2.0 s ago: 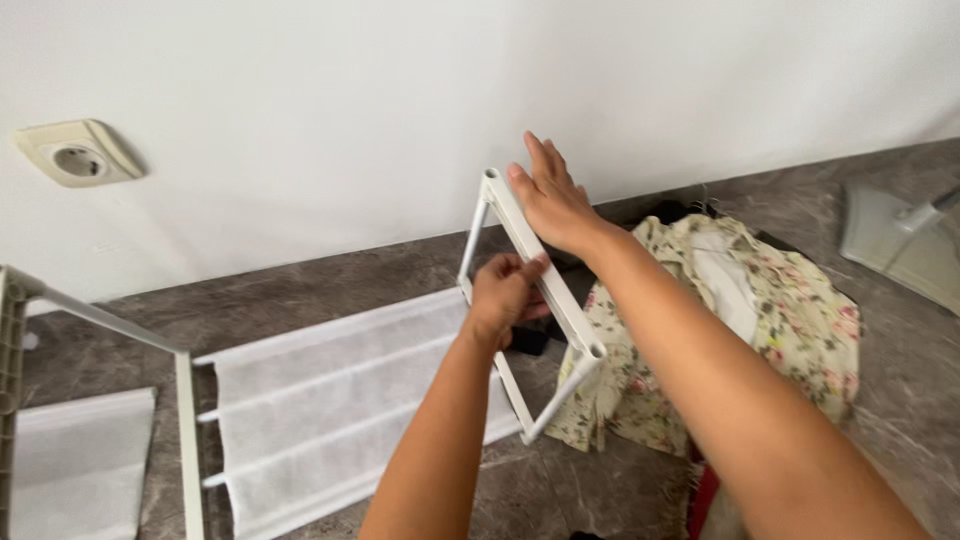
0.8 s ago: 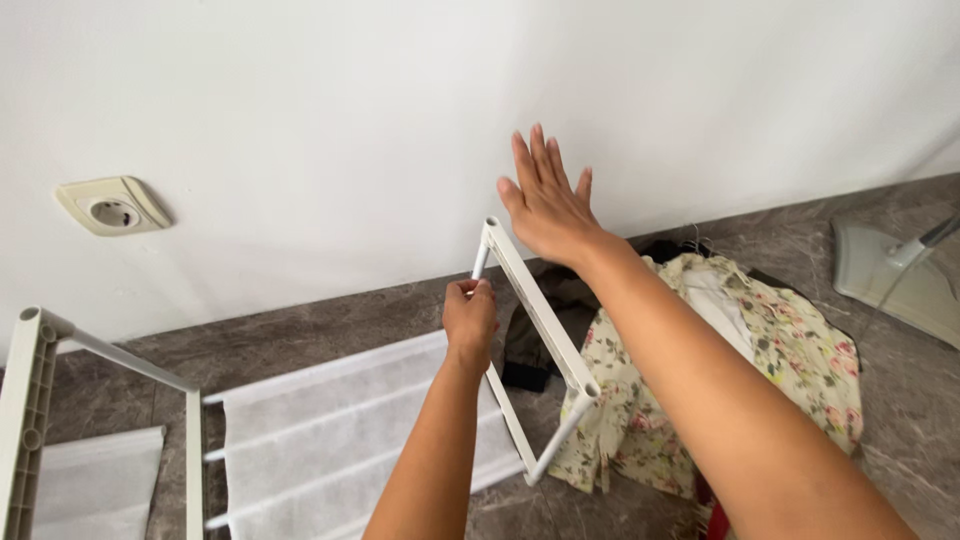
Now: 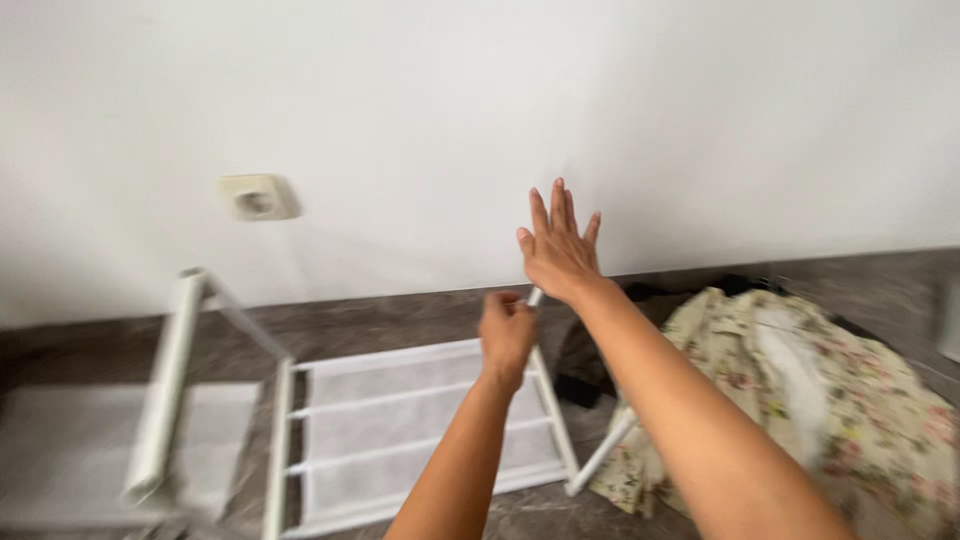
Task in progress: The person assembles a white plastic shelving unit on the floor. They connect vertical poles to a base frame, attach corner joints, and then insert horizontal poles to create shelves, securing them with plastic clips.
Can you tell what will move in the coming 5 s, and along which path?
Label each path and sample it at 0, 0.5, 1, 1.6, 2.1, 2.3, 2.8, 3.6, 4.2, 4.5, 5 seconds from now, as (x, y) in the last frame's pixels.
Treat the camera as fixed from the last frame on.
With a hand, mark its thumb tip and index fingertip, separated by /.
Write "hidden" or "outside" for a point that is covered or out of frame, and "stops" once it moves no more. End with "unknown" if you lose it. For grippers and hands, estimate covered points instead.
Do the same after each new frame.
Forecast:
white plastic shelving unit: (398, 405) (434, 379) stops
long white pole: hidden hidden hidden outside outside outside (42, 492) (382, 295) (395, 297) (396, 303) (398, 310)
left hand: (525, 305)/(517, 300) (140, 347)/(164, 337) outside outside outside outside outside (275, 346)/(271, 323) (340, 349)/(337, 319) stops
right hand: (524, 235)/(539, 200) (158, 333)/(174, 353) outside outside outside outside (148, 479)/(121, 453) (346, 311)/(351, 300) (366, 312)/(371, 307) (371, 318)/(378, 314) (369, 328)/(377, 327)

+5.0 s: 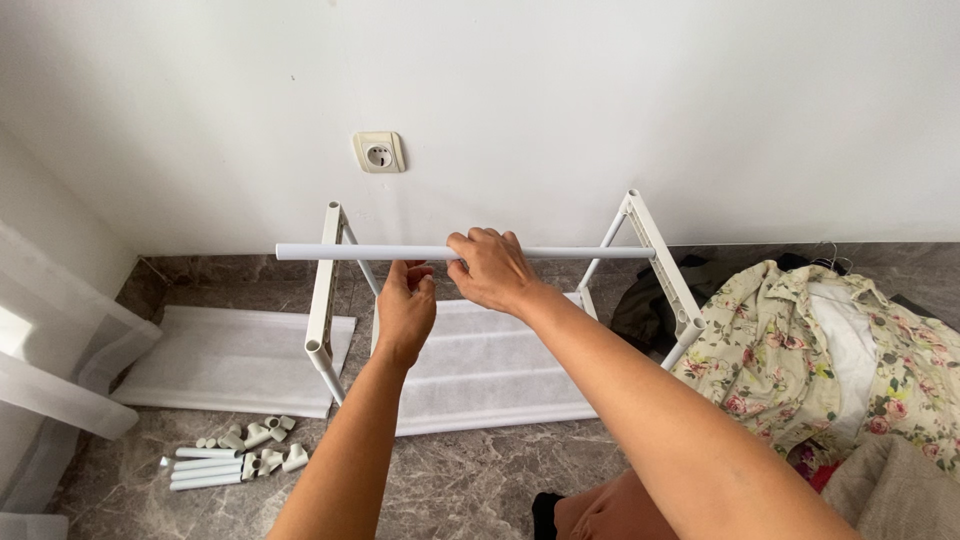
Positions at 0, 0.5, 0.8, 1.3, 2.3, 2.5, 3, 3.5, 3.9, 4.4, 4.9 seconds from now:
white plastic shelving unit: (487, 342) (487, 342) (487, 342) (499, 333) (504, 336) (506, 335) (506, 334) (504, 335) (496, 342) (493, 348) (502, 341)
long white pole: (477, 252) (478, 253) (485, 258) (507, 253) (525, 258) (527, 258) (528, 258) (529, 257) (517, 265) (514, 221) (514, 221)
left hand: (428, 279)/(423, 262) (429, 281)/(424, 265) (405, 290)/(400, 276) (333, 335)/(312, 285) (330, 332)/(311, 289) (331, 330)/(312, 288) (332, 331)/(313, 287) (330, 335)/(316, 289) (336, 322)/(306, 287) (330, 299)/(318, 280) (336, 305)/(325, 273)
right hand: (454, 264)/(459, 265) (455, 264)/(460, 265) (449, 272)/(463, 269) (438, 269)/(460, 270) (445, 271)/(465, 275) (445, 272)/(465, 275) (446, 272)/(464, 277) (446, 271)/(463, 275) (466, 264)/(477, 250) (678, 272)/(672, 270) (656, 257)/(666, 250)

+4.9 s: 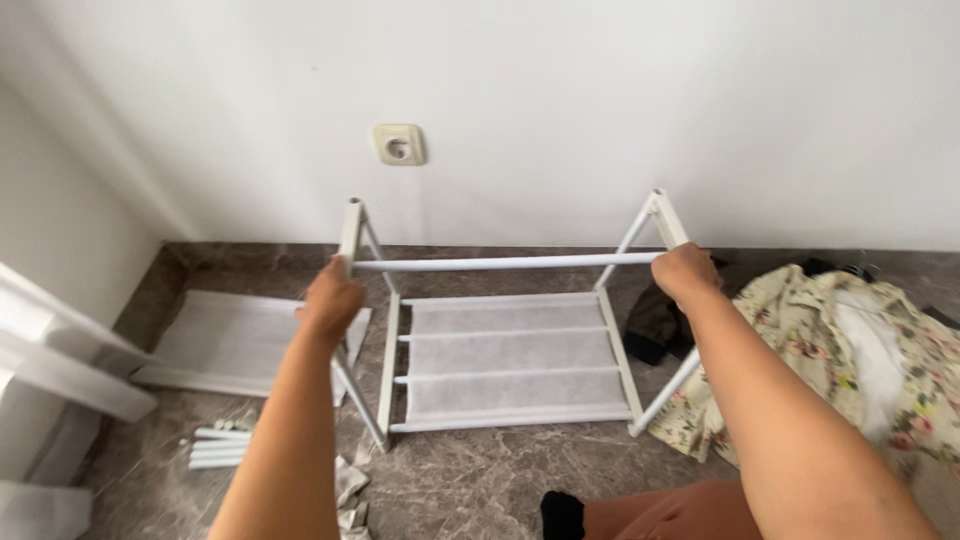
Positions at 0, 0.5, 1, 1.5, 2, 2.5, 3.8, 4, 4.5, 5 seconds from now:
long white pole: hidden hidden outside (221, 536) (230, 497) (264, 446) (85, 149) (241, 96) (385, 229) (430, 270)
white fabric shelf sheet: (240, 345) (240, 345) (240, 345) (240, 345) (240, 345) (250, 334) (32, 184) (160, 145) (353, 189) (315, 244)
left hand: (348, 291)/(339, 260) (286, 346)/(293, 336) (233, 487)/(246, 479) (221, 532)/(231, 529) (249, 485)/(246, 482) (277, 434)/(280, 428) (216, 173)/(176, 161) (325, 105)/(278, 94) (322, 177)/(299, 189) (347, 218)/(319, 218)
right hand: (664, 255)/(674, 249) (309, 364)/(298, 366) (291, 474)/(291, 471) (285, 529)/(283, 521) (284, 516)/(288, 503) (342, 415)/(344, 395) (315, 281)/(329, 244) (395, 214)/(412, 193) (456, 264)/(451, 243) (409, 274)/(392, 252)

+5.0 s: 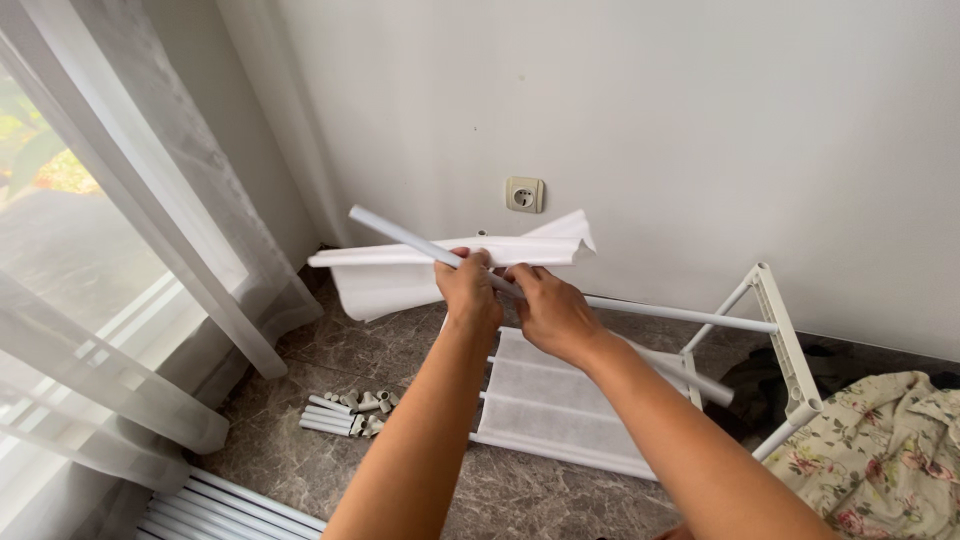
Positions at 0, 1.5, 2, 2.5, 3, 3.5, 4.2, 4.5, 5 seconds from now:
long white pole: (540, 303) (689, 253) (685, 253) (640, 270) (666, 273) (678, 305) (650, 321) (603, 315) (594, 316)
white fabric shelf sheet: (450, 266) (447, 288) (463, 281) (461, 279) (453, 268) (469, 269) (482, 277) (494, 276) (535, 284)
left hand: (479, 249)/(457, 246) (441, 286)/(423, 289) (472, 282)/(446, 288) (494, 275)/(430, 265) (409, 283)/(355, 301) (503, 274)/(472, 276) (547, 301)/(512, 291) (576, 304)/(540, 296) (609, 310)/(580, 302)
right hand: (521, 303)/(511, 283) (606, 264)/(580, 259) (577, 277)/(550, 271) (533, 302)/(521, 270) (596, 293)/(598, 276) (627, 319)/(620, 307) (719, 345)/(707, 333) (685, 338)/(673, 322) (729, 349)/(721, 331)

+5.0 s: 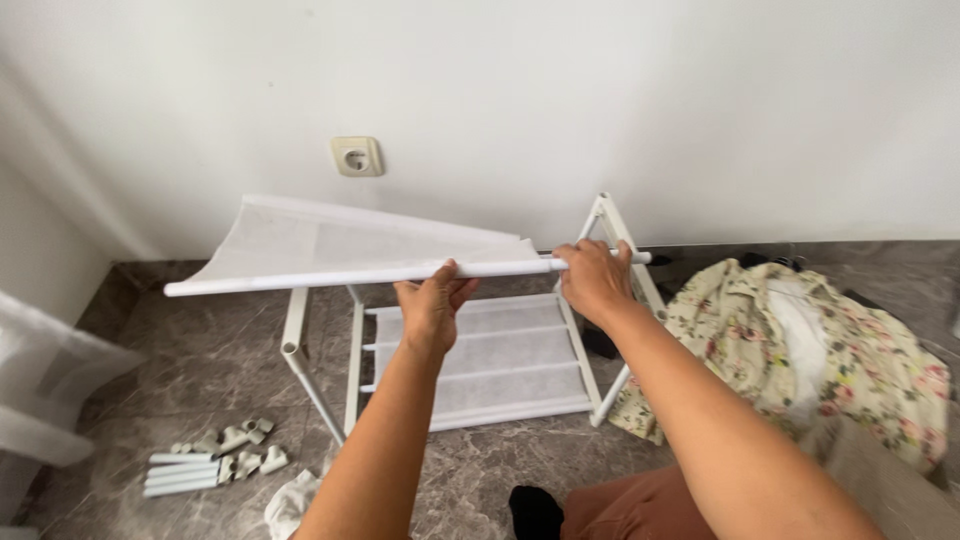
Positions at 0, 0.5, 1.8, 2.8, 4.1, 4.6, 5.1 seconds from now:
white plastic shelving unit: (473, 342) (473, 342) (476, 349) (480, 339) (438, 334) stops
long white pole: (435, 272) (419, 284) (468, 303) (475, 303) (439, 307) (449, 309) (450, 310)
white fabric shelf sheet: (367, 251) (413, 259) (455, 281) stops
left hand: (452, 261)/(424, 258) (508, 274)/(489, 267) (520, 289)/(517, 301) (461, 306)/(458, 308) (298, 337)/(286, 308) (298, 335)/(284, 316) (289, 337)/(284, 315)
right hand: (570, 272)/(561, 256) (610, 296)/(603, 283) (656, 305)/(656, 292) (504, 265)/(492, 260) (322, 311)/(311, 301) (312, 320)/(298, 311) (316, 317)/(302, 312)

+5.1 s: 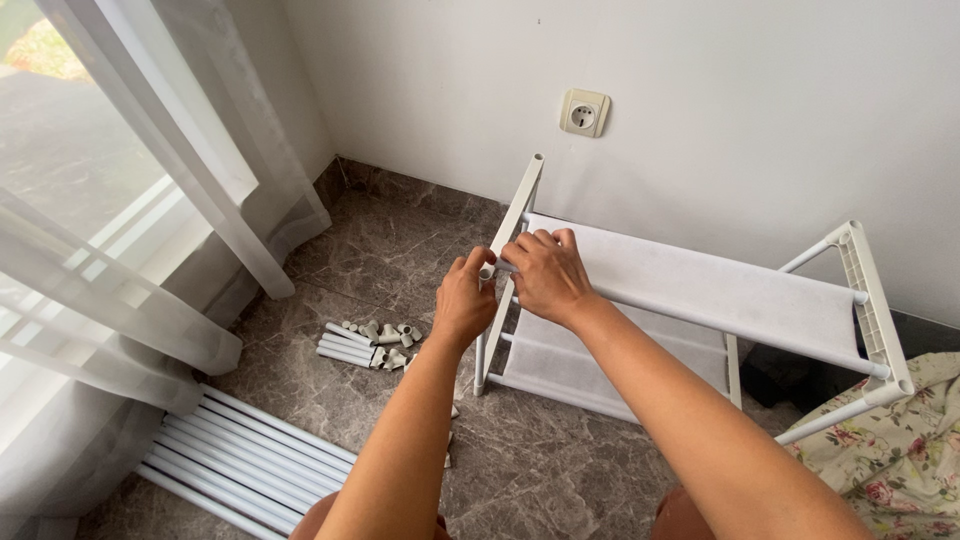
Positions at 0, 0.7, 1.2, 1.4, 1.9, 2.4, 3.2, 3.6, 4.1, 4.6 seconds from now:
white plastic shelving unit: (638, 333) (637, 335) (638, 336) (638, 336) (639, 339) (645, 353) (641, 355) (641, 354) (646, 354) (618, 363)
long white pole: (687, 255) (687, 255) (687, 255) (687, 255) (687, 255) (687, 255) (687, 255) (687, 255) (687, 255) (653, 276)
long white pole: (682, 316) (682, 319) (683, 319) (682, 318) (684, 321) (684, 337) (684, 337) (684, 337) (686, 332) (627, 338)
white fabric shelf sheet: (687, 288) (687, 291) (688, 290) (690, 289) (690, 290) (678, 303) (678, 303) (678, 303) (685, 300) (640, 306)
left hand: (488, 284)/(491, 261) (486, 285)/(487, 262) (486, 282)/(480, 260) (492, 283)/(486, 265) (501, 282)/(491, 266) (516, 276)/(494, 259) (510, 255)/(485, 267) (509, 261)/(489, 265) (581, 324)/(562, 318) (588, 316)/(582, 316)
right hand: (519, 273)/(508, 264) (524, 282)/(509, 273) (526, 280)/(516, 274) (526, 281)/(515, 274) (526, 278)/(515, 272) (668, 265)/(668, 240) (874, 370)/(866, 363) (856, 361)/(869, 341) (706, 347)/(720, 340) (633, 352)/(653, 344)

